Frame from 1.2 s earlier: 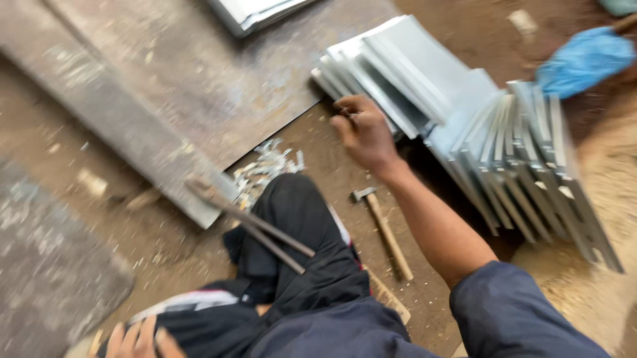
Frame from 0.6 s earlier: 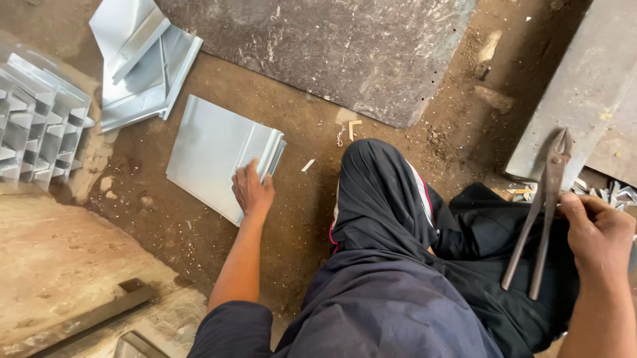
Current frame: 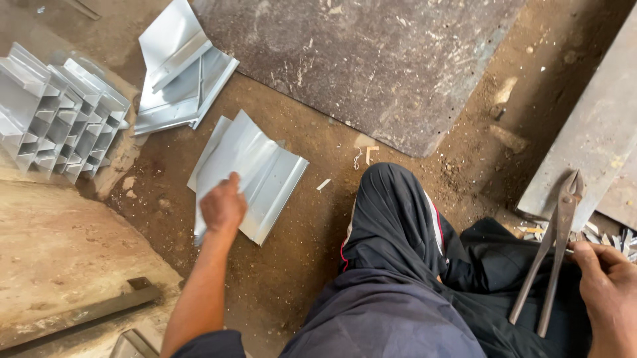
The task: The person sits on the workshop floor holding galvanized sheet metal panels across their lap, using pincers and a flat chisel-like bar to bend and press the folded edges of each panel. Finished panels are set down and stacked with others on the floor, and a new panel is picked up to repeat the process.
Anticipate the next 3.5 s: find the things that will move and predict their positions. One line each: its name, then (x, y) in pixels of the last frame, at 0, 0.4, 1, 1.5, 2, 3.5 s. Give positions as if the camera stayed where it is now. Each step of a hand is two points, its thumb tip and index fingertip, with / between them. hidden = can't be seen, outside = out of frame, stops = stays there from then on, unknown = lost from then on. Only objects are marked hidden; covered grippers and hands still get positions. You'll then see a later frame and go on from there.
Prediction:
galvanized sheet metal panel: (241, 169) (280, 85) (619, 233) (499, 145) (476, 124) (580, 128)
long-handled metal pincers: (555, 244) (555, 244) (555, 261) (554, 276) (595, 296) (524, 314)
left hand: (241, 188)/(237, 171) (270, 170)/(269, 178) (492, 212)/(506, 207) (415, 202)/(436, 176) (412, 183)/(429, 155) (459, 177)/(489, 147)
right hand: (578, 237)/(569, 241) (595, 219)/(565, 209) outside (577, 252)/(569, 238) (570, 298)/(572, 300) outside

